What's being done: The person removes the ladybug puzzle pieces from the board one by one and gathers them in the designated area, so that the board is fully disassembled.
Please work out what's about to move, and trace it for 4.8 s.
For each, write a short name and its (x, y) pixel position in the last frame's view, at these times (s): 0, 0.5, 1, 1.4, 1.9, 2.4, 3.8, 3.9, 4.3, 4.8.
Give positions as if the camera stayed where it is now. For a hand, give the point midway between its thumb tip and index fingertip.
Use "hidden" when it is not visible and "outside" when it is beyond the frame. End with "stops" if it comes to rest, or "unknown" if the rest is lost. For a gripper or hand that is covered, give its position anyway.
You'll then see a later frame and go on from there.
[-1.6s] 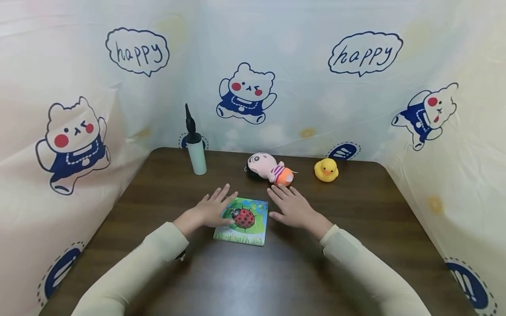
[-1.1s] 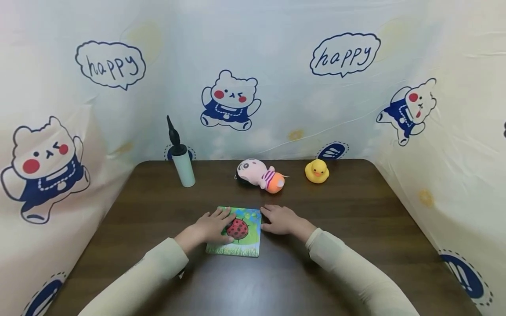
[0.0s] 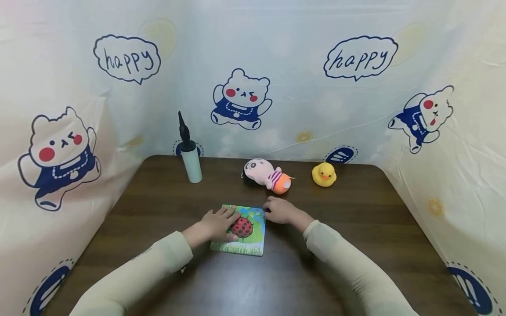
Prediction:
blue and green corner puzzle piece: (255, 215) (255, 215) (255, 215) (255, 215) (256, 214) (256, 214) (327, 212) (329, 213) (333, 217) (332, 218)
right hand: (257, 213) (255, 216) (255, 215) (253, 217) (258, 216) (253, 211) (323, 205) (324, 207) (330, 212) (323, 199)

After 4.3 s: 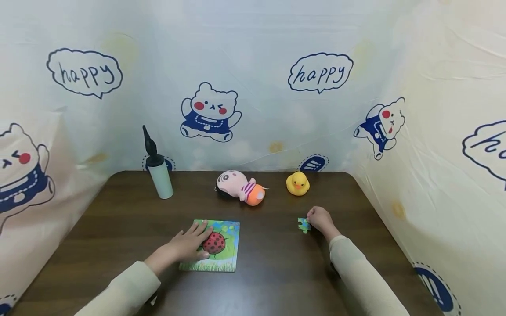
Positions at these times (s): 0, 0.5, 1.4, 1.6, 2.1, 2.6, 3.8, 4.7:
left hand: (204, 243) (203, 242) (193, 247) stops
right hand: (302, 219) (294, 207) (221, 225) (216, 230) (217, 234) (217, 235) (213, 234) (212, 225)

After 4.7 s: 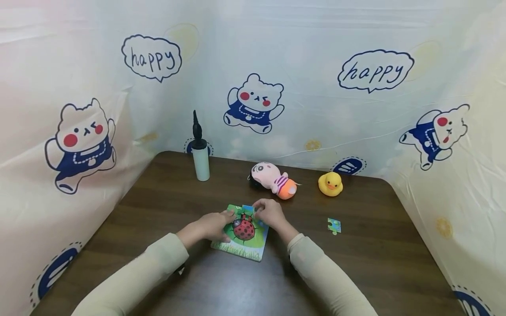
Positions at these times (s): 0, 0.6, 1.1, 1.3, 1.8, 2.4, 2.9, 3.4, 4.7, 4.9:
blue, green and red edge puzzle piece: (247, 212) (276, 212) (304, 218) stops
right hand: (246, 213) (276, 215) (304, 219) (304, 218) (307, 219) (307, 218) (286, 211) (235, 219) (227, 212) (227, 212)

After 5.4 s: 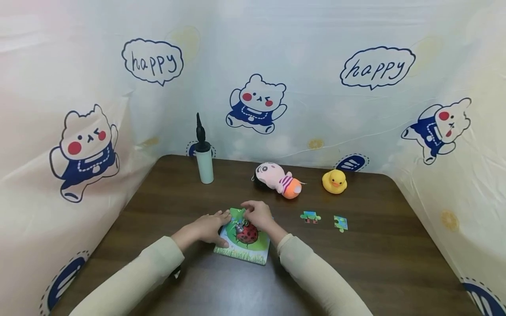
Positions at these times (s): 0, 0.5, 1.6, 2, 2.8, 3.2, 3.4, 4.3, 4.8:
green corner puzzle piece: (237, 215) (276, 210) (280, 211) stops
left hand: (223, 231) (224, 230) (223, 230) (225, 232) (235, 244) (228, 238) (226, 238) (243, 247) (243, 248)
right hand: (237, 209) (273, 207) (272, 218) (257, 229) (252, 244) stops

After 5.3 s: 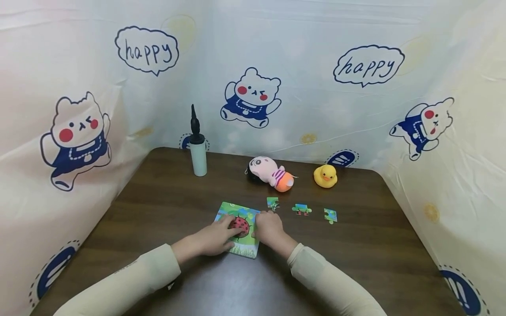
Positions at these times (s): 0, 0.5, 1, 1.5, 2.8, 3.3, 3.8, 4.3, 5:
red and green edge puzzle piece: (251, 231) (251, 231) (252, 233) (252, 232) (270, 217) (324, 232) (334, 236) stops
left hand: (231, 239) (230, 240) (227, 241) (231, 241) (236, 247) (237, 244) (237, 238) (220, 224) (220, 226)
right hand: (247, 232) (248, 235) (247, 235) (249, 233) (271, 217) (324, 229) (331, 230) (289, 218) (235, 221)

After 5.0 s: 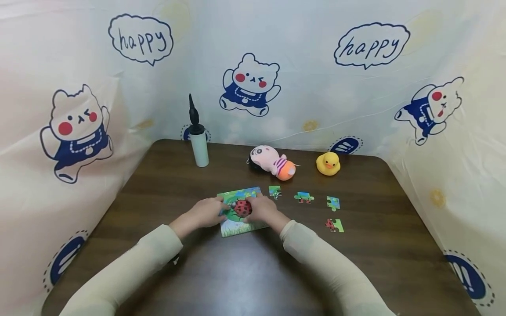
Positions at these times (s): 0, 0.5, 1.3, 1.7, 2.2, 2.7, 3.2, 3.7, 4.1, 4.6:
ladybug puzzle board: (242, 212) (238, 214) (238, 215) (238, 217) stops
red black-spotted puzzle piece: (242, 209) (242, 209) (237, 211) (236, 215) (234, 215) (236, 213) (237, 211) (239, 212) (276, 211) (302, 216)
right hand: (237, 211) (237, 216) (233, 214) (234, 218) (230, 217) (233, 215) (230, 212) (232, 208) (272, 203) (296, 214)

